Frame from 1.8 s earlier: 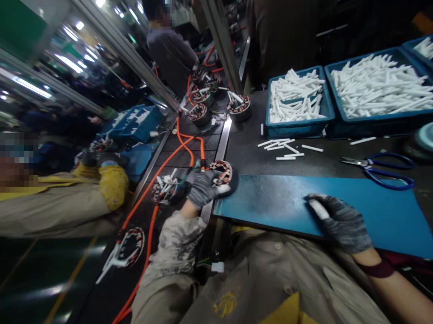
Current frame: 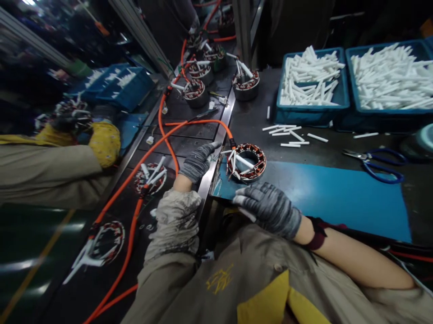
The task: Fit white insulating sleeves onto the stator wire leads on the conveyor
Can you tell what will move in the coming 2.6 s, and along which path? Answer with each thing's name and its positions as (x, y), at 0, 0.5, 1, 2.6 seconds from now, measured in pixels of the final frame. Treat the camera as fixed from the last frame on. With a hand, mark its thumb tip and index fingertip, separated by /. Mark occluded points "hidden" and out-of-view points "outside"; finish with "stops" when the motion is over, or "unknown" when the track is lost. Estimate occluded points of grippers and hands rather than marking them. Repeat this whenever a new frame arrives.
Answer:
copper-wound stator with orange cable: (247, 162) (245, 162) (252, 161) (262, 159)
left hand: (209, 155)/(218, 145) (200, 151)/(209, 135) (227, 160)/(236, 152) (260, 172)/(266, 165)
right hand: (241, 202)/(233, 197) (235, 189)/(225, 181) (259, 174)/(251, 169) (286, 178)/(281, 194)

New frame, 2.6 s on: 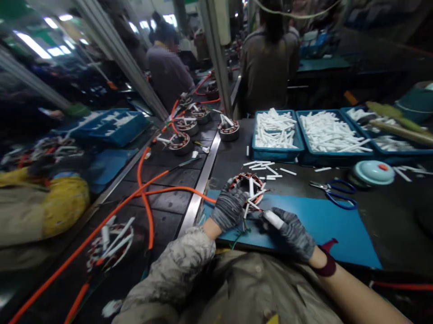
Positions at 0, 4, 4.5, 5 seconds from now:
copper-wound stator with orange cable: (246, 192) (242, 198) (241, 198) (257, 213)
left hand: (246, 204)/(251, 197) (232, 210)/(235, 191) (179, 194)/(177, 189) (165, 170)/(159, 172)
right hand: (266, 210)/(264, 227) (243, 224)/(239, 205) (233, 221)/(231, 206) (261, 240)/(253, 225)

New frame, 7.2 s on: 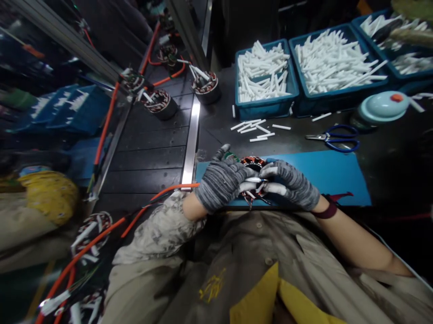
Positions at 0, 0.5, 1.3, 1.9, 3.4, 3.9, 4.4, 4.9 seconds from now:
copper-wound stator with orange cable: (252, 177) (251, 177) (246, 173) (241, 169) (239, 168) (240, 168) (236, 167) (233, 168)
white insulating sleeve: (258, 140) (258, 140) (258, 140) (272, 140) (255, 169) (266, 166) (262, 160) (260, 161)
white insulating sleeve: (266, 135) (266, 135) (266, 135) (266, 135) (266, 135) (268, 138) (285, 163) (270, 171)
left hand: (256, 182)/(255, 172) (248, 179)/(250, 174) (232, 187)/(239, 176) (242, 189)/(240, 171) (242, 183)/(249, 174) (245, 190)/(240, 172) (248, 187)/(240, 175) (244, 186)/(242, 175)
right hand: (262, 186)/(256, 178) (252, 177)/(245, 171) (267, 169)/(267, 164) (272, 145)/(270, 140) (254, 169)/(249, 170) (267, 140)/(262, 136) (279, 163)/(277, 157) (272, 173)/(269, 169)

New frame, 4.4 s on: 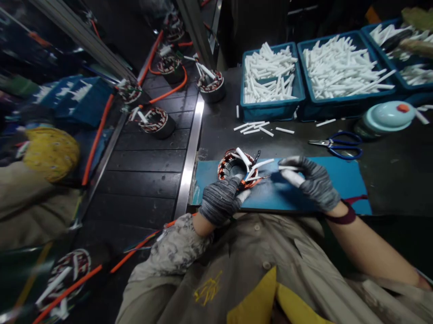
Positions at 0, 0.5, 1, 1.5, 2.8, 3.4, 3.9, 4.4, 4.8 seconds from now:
copper-wound stator with orange cable: (237, 168) (234, 169) (235, 169) (235, 168) (224, 174) (120, 194) (97, 236) stops
copper-wound stator with orange cable: (156, 121) (156, 121) (156, 121) (156, 121) (156, 121) (156, 121) (143, 144) (200, 163) (247, 178)
white insulating sleeve: (264, 163) (261, 164) (261, 163) (261, 164) (251, 172) (138, 187) hidden hidden hidden
white insulating sleeve: (288, 167) (272, 175) (266, 175) (256, 179) (245, 187) hidden hidden hidden hidden
left hand: (248, 189)/(241, 177) (244, 188)/(243, 178) (243, 188)/(242, 176) (243, 188)/(243, 177) (228, 195)/(227, 183) (134, 204)/(116, 196) (176, 154)/(159, 143) unknown
right hand: (281, 167)/(279, 161) (273, 177)/(270, 172) (271, 177)/(269, 174) (263, 182)/(256, 179) (283, 176)/(279, 184) (284, 179)/(279, 181) (285, 179)/(281, 182) (283, 180)/(279, 182) (275, 186)/(271, 180)

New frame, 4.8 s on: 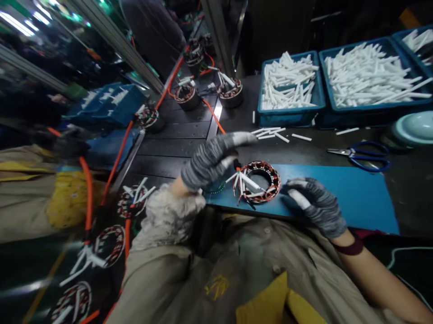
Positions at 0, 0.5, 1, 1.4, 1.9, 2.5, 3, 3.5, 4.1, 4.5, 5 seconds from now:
copper-wound stator with orange cable: (260, 182) (259, 183) (262, 184) (262, 184) (260, 185) (260, 188) (264, 189) (251, 175) stops
white insulating sleeve: (302, 137) (302, 137) (302, 137) (302, 137) (302, 137) (302, 137) (302, 137) (301, 135) (295, 177) (276, 174) (269, 179)
left hand: (240, 159)/(253, 141) (224, 180)/(229, 170) (268, 187)/(264, 181) (260, 183)/(259, 181) (257, 186)/(258, 184) (259, 188)/(260, 187) (253, 208)/(264, 182) (261, 202)/(254, 178) (247, 196)/(252, 180) (250, 196)/(259, 184) (256, 193)/(257, 181)
right hand: (288, 192)/(285, 186) (271, 192)/(264, 182) (280, 186)/(289, 202) (285, 190)/(271, 180) (259, 186)/(263, 187) (261, 189)/(263, 190) (281, 202)/(282, 185) (295, 145)/(296, 142) (296, 177)/(295, 175) (282, 178)/(272, 176) (274, 178)/(278, 187)

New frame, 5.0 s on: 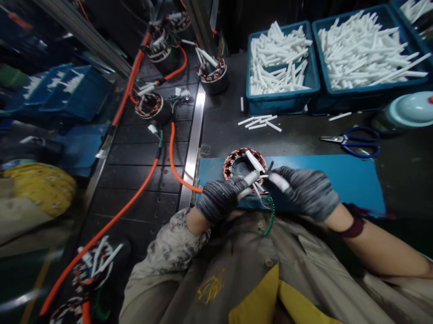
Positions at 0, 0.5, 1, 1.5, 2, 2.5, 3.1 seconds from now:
white insulating sleeve: (264, 176) (267, 172) (276, 170) (277, 166) stops
white insulating sleeve: (274, 126) (274, 126) (277, 128) (285, 180) (285, 193) (295, 190) (287, 186)
right hand: (268, 173)/(272, 182) (270, 165)/(273, 190) (279, 140)/(276, 135) (286, 180)/(282, 176) (293, 194)/(285, 189) (302, 191)/(298, 187) (293, 187)/(290, 181)

